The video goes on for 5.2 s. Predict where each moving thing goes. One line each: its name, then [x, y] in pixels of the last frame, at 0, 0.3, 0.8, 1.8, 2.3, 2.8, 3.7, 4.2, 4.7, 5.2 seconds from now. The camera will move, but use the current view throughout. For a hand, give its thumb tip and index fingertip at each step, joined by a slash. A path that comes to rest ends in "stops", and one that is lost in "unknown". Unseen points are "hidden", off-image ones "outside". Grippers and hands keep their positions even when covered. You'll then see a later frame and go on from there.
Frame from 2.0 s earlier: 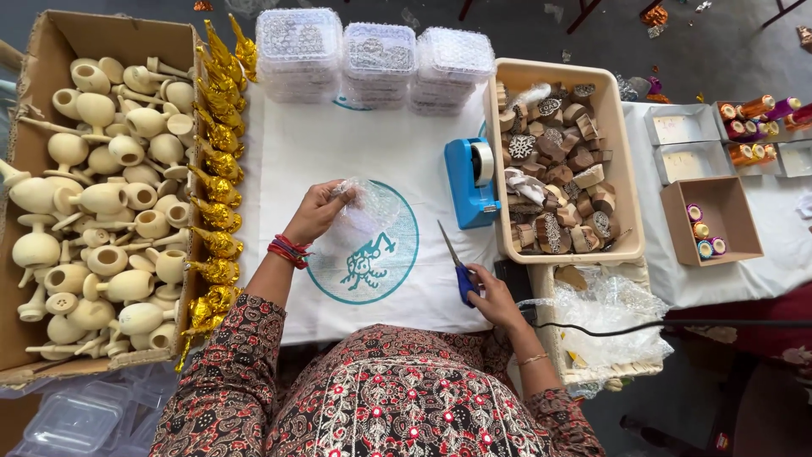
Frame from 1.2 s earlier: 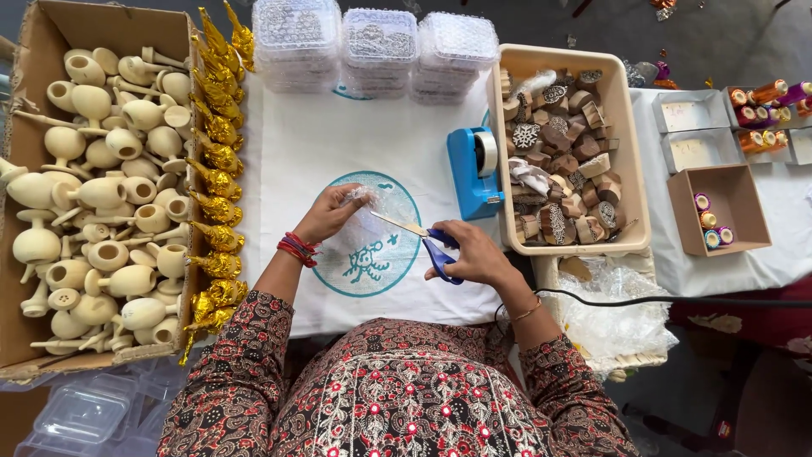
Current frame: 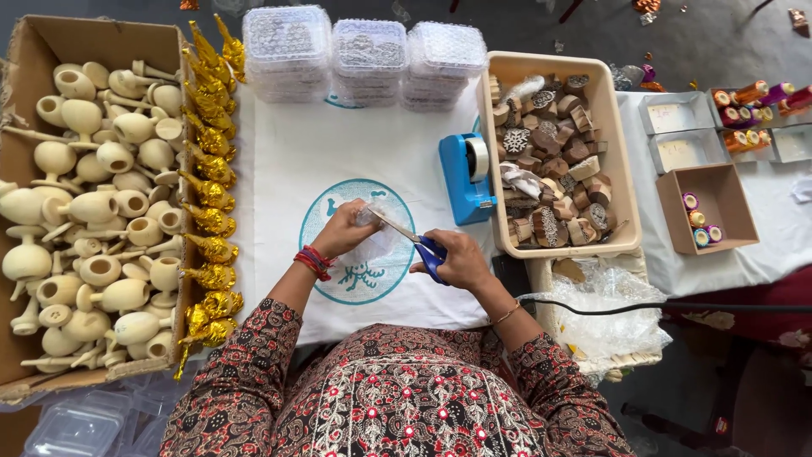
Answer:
bubble-wrapped clear plastic box: [372, 228] [379, 229] [377, 232] [381, 240] [382, 241] [381, 240] [389, 234] [377, 226] [364, 232] [365, 230]
blue-handled scissors: [415, 239] [419, 239] [415, 239] [412, 237] [411, 236] [414, 234] [444, 225] [432, 230] [441, 231] [441, 231]
strip of bubble wrap: hidden hidden hidden hidden hidden hidden [440, 240] [411, 225] [408, 223] [487, 214]
left hand: [383, 224]/[382, 225] [386, 228]/[389, 226] [387, 227]/[387, 227] [384, 226]/[389, 224] [388, 231]/[391, 227] [388, 230]/[392, 227] [391, 226]/[398, 223] [384, 245]/[380, 199] [373, 248]/[368, 203] [373, 245]/[369, 210]
right hand: [408, 272]/[426, 244] [406, 274]/[422, 241] [404, 273]/[421, 244] [399, 273]/[418, 231] [400, 275]/[418, 231] [400, 265]/[423, 236] [403, 264]/[424, 236] [424, 259]/[434, 243] [438, 217]/[439, 215] [498, 222]/[492, 217]

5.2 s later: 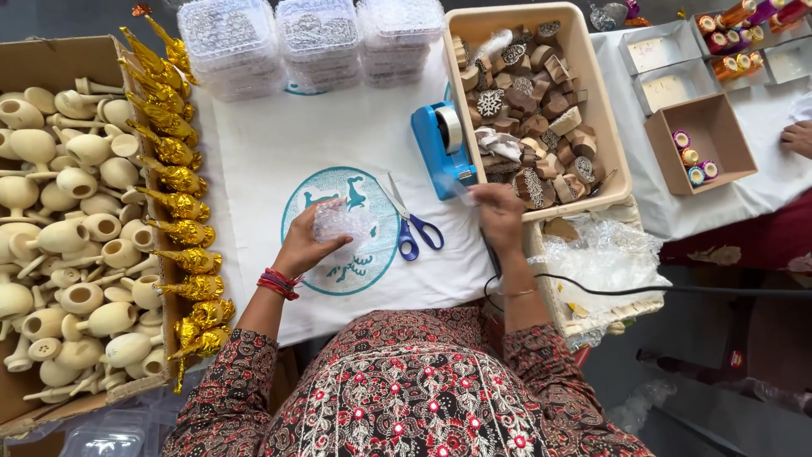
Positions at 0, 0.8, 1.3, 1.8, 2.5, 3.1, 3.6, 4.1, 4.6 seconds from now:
bubble-wrapped clear plastic box: [340, 223] [342, 225] [345, 224] [343, 223] [332, 215] [343, 202] [346, 208] [348, 210] [352, 217]
strip of bubble wrap: [459, 190] [527, 262] [617, 250] hidden hidden hidden hidden hidden hidden
left hand: [351, 239]/[342, 202] [352, 238]/[344, 208] [355, 240]/[347, 208] [352, 239]/[345, 208] [346, 231]/[336, 198] [340, 199]/[336, 192] [334, 206]/[327, 185] [331, 210]/[331, 195] [343, 220]/[347, 200]
right hand: [478, 195]/[470, 191] [549, 247]/[548, 233] [611, 238]/[613, 246] [537, 221]/[531, 216] [519, 199]/[530, 186] [355, 201]/[361, 198] [359, 197]/[359, 191] [374, 204]/[359, 181] [364, 215]/[363, 194]

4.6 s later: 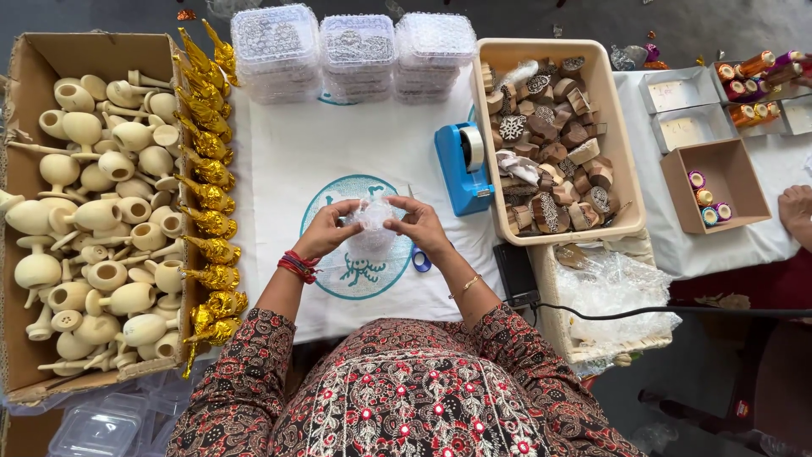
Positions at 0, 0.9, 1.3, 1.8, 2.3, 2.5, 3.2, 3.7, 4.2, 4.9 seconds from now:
bubble-wrapped clear plastic box: [373, 222] [379, 226] [377, 222] [370, 224] [361, 208] [358, 206] stops
piece of clear tape: hidden hidden hidden hidden hidden hidden [480, 183] [482, 195] [487, 196] [370, 214]
left hand: [365, 225]/[370, 206] [364, 228]/[370, 221] [365, 238]/[372, 225] [378, 242]/[369, 217] [368, 220]/[355, 203] [364, 214]/[353, 198] [363, 214]/[351, 197] [362, 213]/[350, 197] [365, 213]/[346, 194] [365, 214]/[343, 193]
right hand: [385, 221]/[386, 202] [397, 227]/[386, 217] [384, 229]/[388, 219] [381, 238]/[384, 224] [467, 181]/[472, 174] [485, 179]/[490, 180] [490, 196]/[488, 200] [483, 205]/[488, 207] [487, 210]/[494, 213] [368, 211]/[371, 216]

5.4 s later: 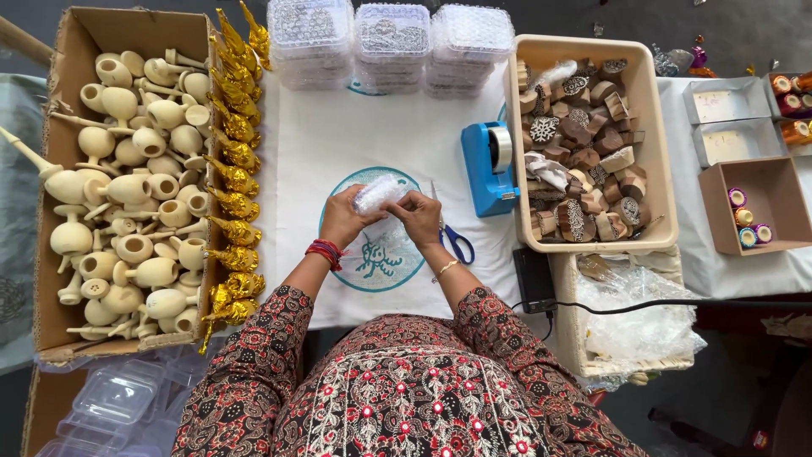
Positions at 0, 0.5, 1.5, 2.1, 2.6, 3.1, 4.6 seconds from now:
bubble-wrapped clear plastic box: [378, 197] [372, 199] [395, 210] [393, 210] [394, 204] [392, 201] [389, 222]
left hand: [388, 214]/[369, 190] [381, 210]/[364, 189] [354, 196]/[350, 175] [366, 215]/[384, 205] [392, 217]/[382, 195] [388, 216]/[379, 191] [372, 205]/[366, 213]
right hand: [386, 202]/[394, 208] [425, 212]/[434, 206] [424, 209]/[414, 192] [419, 215]/[416, 208] [396, 224]/[396, 229] [394, 220]/[415, 196] [422, 205]/[415, 193]

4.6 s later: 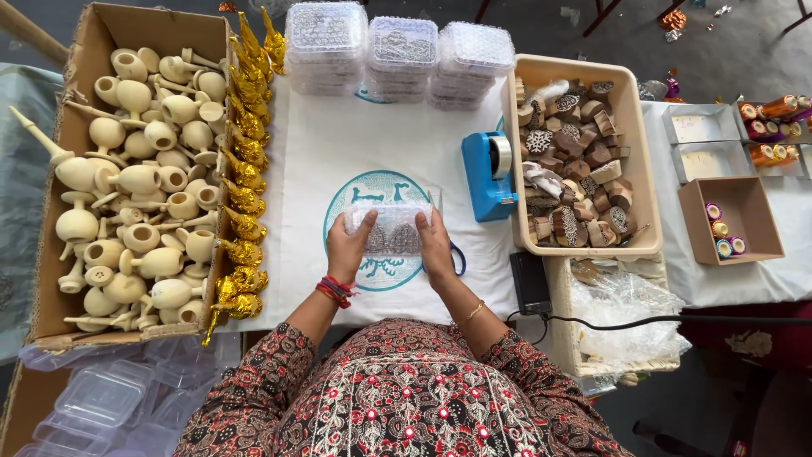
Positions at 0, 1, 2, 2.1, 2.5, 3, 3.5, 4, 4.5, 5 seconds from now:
bubble-wrapped clear plastic box: [388, 230] [366, 220] [314, 107] stops
snowflake-pattern wooden stamp block: [538, 141] [538, 141] [538, 141] [538, 141] [538, 141] [538, 141] [527, 145] [382, 203] stops
left hand: [372, 213]/[365, 221] [350, 199]/[353, 205] [339, 221]/[312, 200] [338, 221]/[312, 201] [334, 223]/[312, 204] [333, 230]/[313, 208] [341, 252]/[328, 221] stops
right hand: [420, 214]/[413, 203] [398, 200]/[389, 199] [336, 96]/[343, 111] [337, 97]/[348, 106] [365, 132]/[367, 125] [559, 162]/[562, 156] [520, 157]/[532, 130] [383, 213]/[381, 184] [558, 169]/[578, 160] [541, 232]/[565, 189]

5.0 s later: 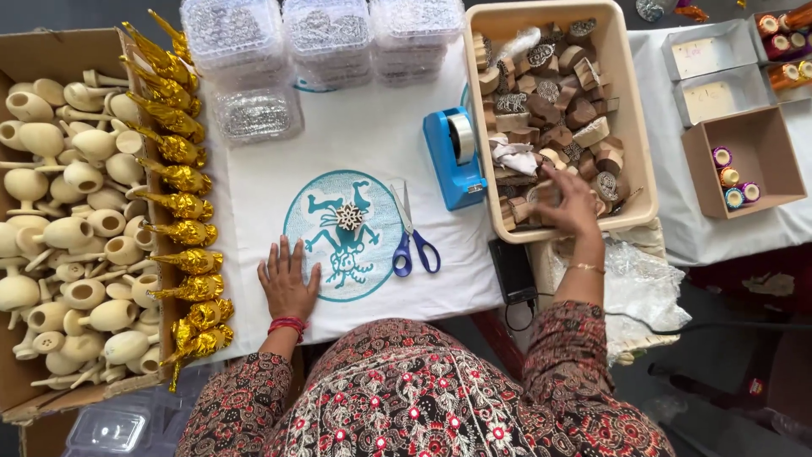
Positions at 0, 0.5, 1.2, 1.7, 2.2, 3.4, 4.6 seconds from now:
snowflake-pattern wooden stamp block: [350, 216] [350, 216] [350, 216] [350, 216] [350, 216] [350, 216] [311, 244]
round carved wooden stamp block: [541, 199] [539, 195] [455, 204] [378, 209] [378, 208] [378, 208] [339, 211]
fan-pattern wooden stamp block: hidden hidden [553, 213] [553, 213] [553, 213] [561, 207] [358, 205]
left hand: [318, 268]/[300, 241] [318, 266]/[300, 241] [317, 265]/[299, 240] [316, 266]/[300, 243] [316, 265]/[300, 241] [318, 264]/[304, 241] [325, 250]/[308, 222]
right hand: [525, 219]/[547, 167] [538, 206]/[548, 182] [463, 215]/[462, 193] [387, 230]/[384, 209] [480, 179]/[477, 174] [546, 211]/[576, 196] [352, 207]/[346, 187]

